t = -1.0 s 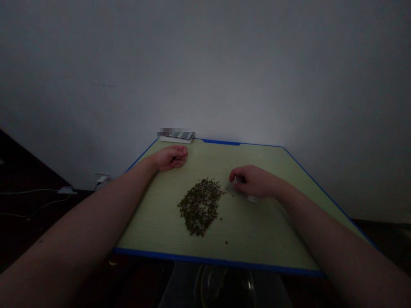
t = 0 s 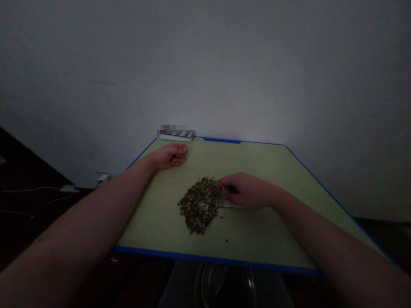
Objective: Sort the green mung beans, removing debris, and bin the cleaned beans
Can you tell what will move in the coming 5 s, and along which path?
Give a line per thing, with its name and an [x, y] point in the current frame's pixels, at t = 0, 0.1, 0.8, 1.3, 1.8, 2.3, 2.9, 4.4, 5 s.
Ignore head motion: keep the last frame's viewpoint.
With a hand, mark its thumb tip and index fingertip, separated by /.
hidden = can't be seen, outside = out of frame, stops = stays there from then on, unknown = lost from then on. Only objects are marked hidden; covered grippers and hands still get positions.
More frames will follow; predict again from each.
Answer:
clear plastic protractor: [229, 199] [228, 201] [244, 217] [246, 217] [239, 222] [245, 213] [247, 196] [241, 194] [242, 193]
right hand: [227, 197]/[218, 196] [228, 199]/[219, 198] [240, 211]/[234, 210] [243, 209]/[240, 209] [237, 214]/[234, 214] [244, 203]/[241, 204] [247, 188]/[243, 189] [239, 189]/[233, 189] [240, 189]/[233, 187]

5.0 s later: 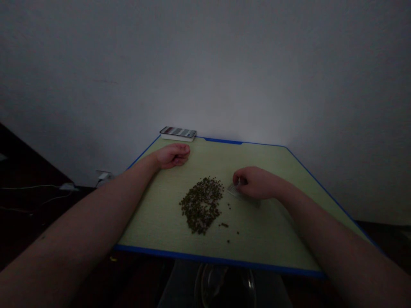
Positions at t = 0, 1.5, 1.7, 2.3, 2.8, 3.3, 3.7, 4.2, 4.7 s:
clear plastic protractor: [243, 194] [235, 192] [238, 191] [239, 188] [249, 193] [256, 190] [246, 191] [259, 182] [260, 180]
right hand: [241, 190]/[234, 188] [235, 187]/[229, 185] [236, 185]/[232, 184] [236, 181]/[233, 180] [247, 182]/[244, 182] [256, 185]/[250, 186] [243, 186]/[237, 185] [258, 176]/[255, 178] [257, 173]/[254, 175]

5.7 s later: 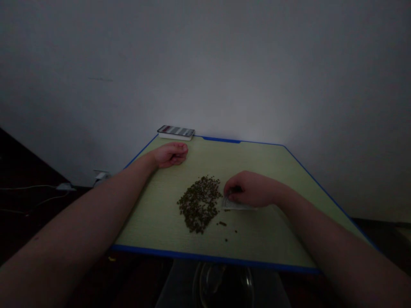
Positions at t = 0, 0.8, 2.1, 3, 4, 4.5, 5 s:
clear plastic protractor: [236, 202] [237, 247] [243, 255] [249, 185] [227, 176] [190, 248] [212, 207]
right hand: [234, 197]/[226, 200] [234, 242]/[233, 244] [236, 252]/[236, 252] [247, 184]/[237, 183] [230, 174]/[223, 167] [192, 272]/[190, 270] [218, 210]/[212, 214]

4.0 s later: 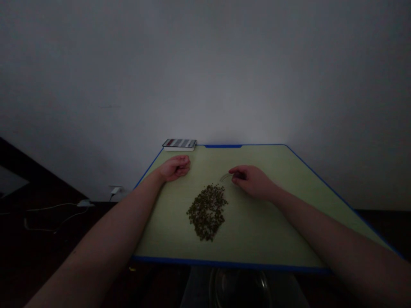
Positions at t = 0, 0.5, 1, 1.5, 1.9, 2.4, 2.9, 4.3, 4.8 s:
clear plastic protractor: [232, 181] [202, 256] [219, 214] [245, 188] [252, 203] [243, 199] [261, 215] [262, 226] [260, 224]
right hand: [234, 180]/[227, 173] [205, 278]/[204, 277] [225, 217]/[219, 221] [248, 187]/[245, 184] [254, 199]/[243, 196] [247, 195]/[235, 192] [262, 208]/[251, 208] [262, 219]/[252, 219] [261, 215]/[251, 214]

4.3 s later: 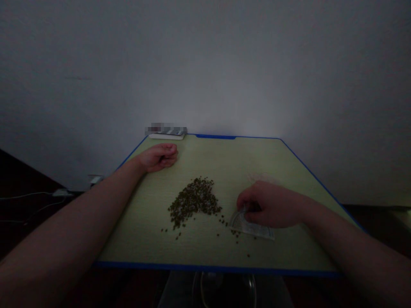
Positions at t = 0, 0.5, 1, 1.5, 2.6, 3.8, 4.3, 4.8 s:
clear plastic protractor: [250, 224] [249, 222] [247, 214] [243, 217] [246, 217] [235, 222] [240, 206] [237, 214]
right hand: [251, 217]/[241, 216] [251, 212]/[240, 211] [247, 207]/[239, 204] [245, 210]/[232, 208] [250, 210]/[240, 208] [239, 214]/[229, 211] [246, 200]/[237, 198] [245, 210]/[235, 208]

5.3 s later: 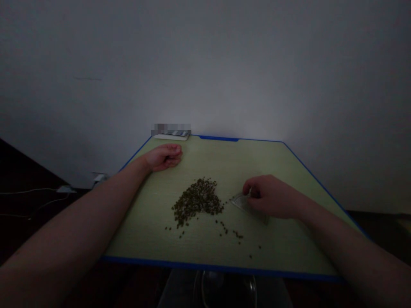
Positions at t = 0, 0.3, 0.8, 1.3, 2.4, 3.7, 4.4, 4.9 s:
clear plastic protractor: [248, 207] [253, 201] [236, 188] [243, 200] [247, 215] [240, 205] [246, 193] [237, 208]
right hand: [251, 201]/[244, 198] [256, 196]/[249, 194] [242, 183]/[231, 179] [249, 195]/[235, 193] [251, 205]/[242, 204] [246, 199]/[233, 197] [253, 189]/[242, 186] [242, 201]/[229, 199]

